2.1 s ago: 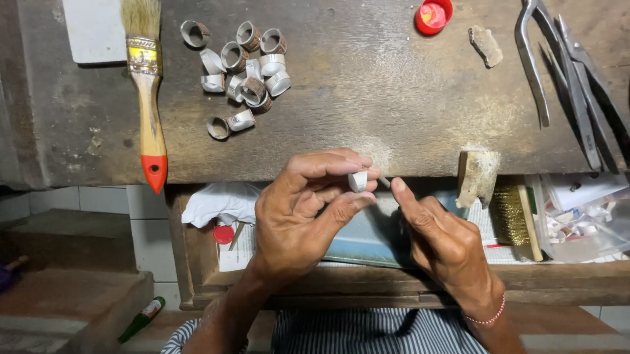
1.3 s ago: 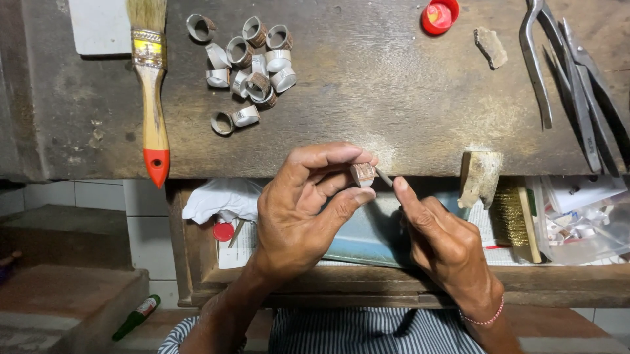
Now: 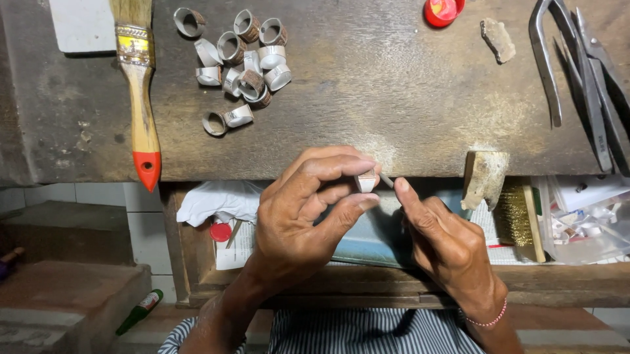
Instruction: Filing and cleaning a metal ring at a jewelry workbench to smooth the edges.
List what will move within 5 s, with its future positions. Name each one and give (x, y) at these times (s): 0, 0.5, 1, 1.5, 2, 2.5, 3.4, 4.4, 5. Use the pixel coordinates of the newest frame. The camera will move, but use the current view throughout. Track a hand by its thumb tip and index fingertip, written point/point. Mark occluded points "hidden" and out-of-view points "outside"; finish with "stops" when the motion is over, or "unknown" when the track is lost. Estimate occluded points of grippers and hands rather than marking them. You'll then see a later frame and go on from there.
wide silver and copper ring: (365, 182) (371, 180) (361, 176) (364, 183) (362, 183) (357, 167) (344, 166) stops
slim metal hand file: (387, 180) (387, 182) (384, 180) (385, 180) (385, 180) (385, 180) (375, 176) stops
left hand: (374, 202)/(368, 167) (379, 201)/(370, 160) (365, 188)/(356, 156) (375, 192)/(364, 164) (374, 186)/(358, 160) (346, 176)/(358, 153) (350, 164)/(341, 163) (343, 166)/(332, 171) (345, 168)/(333, 169)
right hand: (412, 209)/(402, 184) (419, 210)/(403, 184) (416, 210)/(402, 184) (413, 211)/(401, 185) (415, 210)/(403, 185) (414, 210)/(405, 184) (445, 208)/(392, 188) (426, 205)/(385, 181) (424, 211)/(386, 186)

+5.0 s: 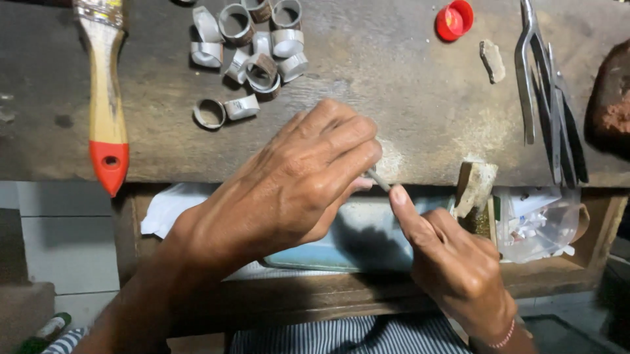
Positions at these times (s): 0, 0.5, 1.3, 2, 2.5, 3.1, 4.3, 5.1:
wide silver and copper ring: (370, 171) (370, 170) (362, 165) (366, 164) (365, 163) (362, 163) (364, 163) (376, 157)
slim metal hand file: (379, 180) (374, 179) (439, 176) (378, 179) (377, 174) (377, 167) (380, 168) (405, 206)
left hand: (368, 173)/(362, 175) (368, 174)/(364, 174) (363, 190)/(383, 138) (367, 177)/(369, 160) (366, 172)/(363, 166) (360, 175)/(364, 158) (368, 174)/(366, 160) (388, 176)/(381, 145)
right hand: (430, 219)/(398, 193) (432, 214)/(389, 190) (463, 223)/(462, 205) (448, 213)/(403, 192) (446, 213)/(399, 190) (452, 206)/(401, 182) (447, 207)/(402, 182) (413, 254)/(436, 217)

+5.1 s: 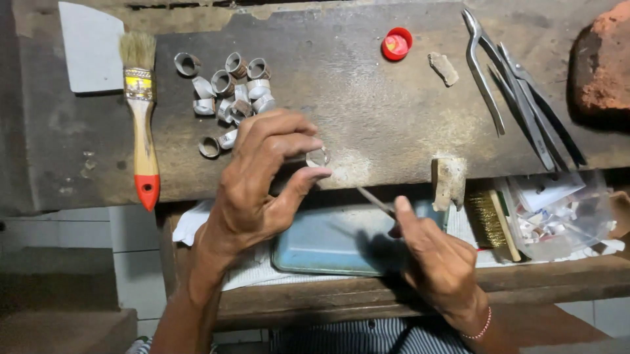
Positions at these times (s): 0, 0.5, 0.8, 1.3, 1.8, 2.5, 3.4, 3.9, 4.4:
wide silver and copper ring: (316, 157) (378, 208) (386, 217) (397, 230) (406, 241) (438, 234) (445, 226) (445, 227) (439, 224)
slim metal hand file: (377, 202) (407, 198) (457, 219) (464, 205) (464, 197) (456, 215) (458, 227) stops
left hand: (329, 171)/(318, 147) (373, 219)/(378, 202) (398, 231)/(411, 212) (426, 258)/(433, 245) (427, 256)/(404, 247) (444, 251)/(439, 241) (443, 244)/(449, 226) (444, 240)/(445, 225) (431, 230)/(436, 217)
right hand: (392, 245)/(404, 208) (429, 229)/(438, 202) (473, 248)/(476, 223) (463, 221)/(477, 202) (472, 220)/(467, 205) (460, 220)/(463, 214) (455, 232)/(449, 219) (454, 230)/(448, 219) (446, 234)/(455, 225)

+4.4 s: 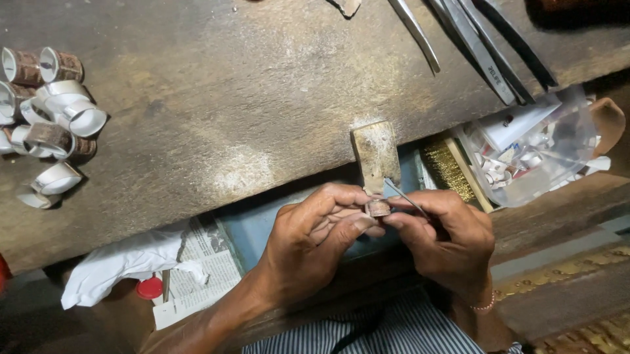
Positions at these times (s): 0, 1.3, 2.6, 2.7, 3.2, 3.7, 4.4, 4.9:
wide silver and copper ring: (378, 207) (364, 203) (367, 202) (367, 203) (365, 204) (365, 202) stops
slim metal hand file: (406, 198) (389, 190) (376, 191) (375, 189) (374, 193) (373, 194) (374, 203) (372, 205)
left hand: (365, 223)/(369, 203) (363, 217)/(358, 196) (366, 218)/(363, 197) (362, 215)/(363, 196) (359, 206)/(361, 192) (359, 208)/(371, 203) (361, 214)/(364, 196) (358, 212)/(365, 189)
right hand: (391, 214)/(401, 200) (418, 227)/(419, 209) (415, 227)/(395, 207) (413, 224)/(394, 205) (408, 226)/(394, 202) (427, 216)/(395, 204) (434, 225)/(401, 217) (446, 227)/(402, 220)

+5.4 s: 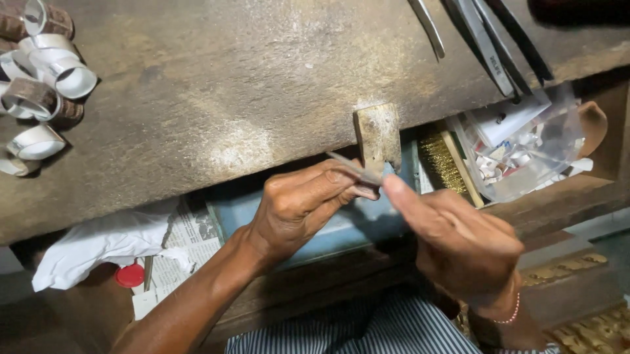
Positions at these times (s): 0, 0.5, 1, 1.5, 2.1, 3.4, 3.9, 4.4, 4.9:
slim metal hand file: (357, 168) (377, 192) (384, 193) (357, 185) (352, 181) (376, 177) (365, 183) (381, 178) (377, 176)
left hand: (361, 200)/(371, 190) (359, 200)/(362, 169) (358, 199)/(361, 167) (359, 192)/(367, 184) (358, 195)/(366, 179) (361, 195)/(368, 184) (359, 195)/(366, 174) (358, 197)/(367, 184) (359, 197)/(368, 186)
right hand: (412, 205)/(397, 188) (427, 217)/(405, 206) (427, 221)/(419, 211) (425, 201)/(393, 197) (420, 201)/(383, 190) (408, 222)/(410, 189) (440, 211)/(399, 194) (427, 218)/(413, 188) (422, 210)/(409, 189)

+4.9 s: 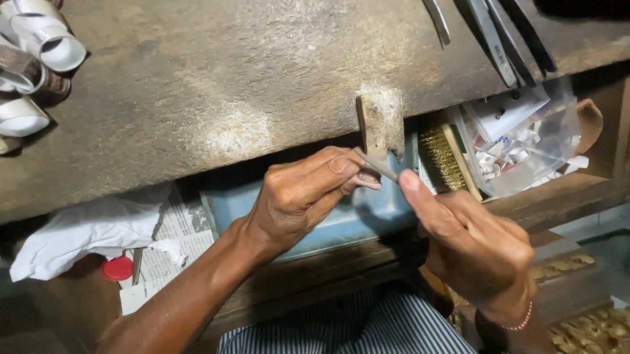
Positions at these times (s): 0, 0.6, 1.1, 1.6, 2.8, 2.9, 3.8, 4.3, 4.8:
slim metal hand file: (378, 166) (372, 176) (364, 165) (385, 149) (347, 157) (343, 157) (383, 187) (381, 178) (383, 177)
left hand: (359, 186)/(369, 175) (362, 186)/(370, 178) (361, 184)/(373, 181) (362, 182)/(368, 164) (360, 181)/(367, 160) (360, 185)/(365, 166) (360, 184)/(366, 164) (364, 184)/(370, 171) (361, 185)/(370, 172)
right hand: (422, 201)/(410, 179) (450, 207)/(403, 192) (437, 198)/(398, 179) (449, 195)/(420, 168) (420, 199)/(382, 176) (418, 201)/(385, 171) (452, 215)/(419, 207) (438, 206)/(419, 197) (446, 207)/(422, 203)

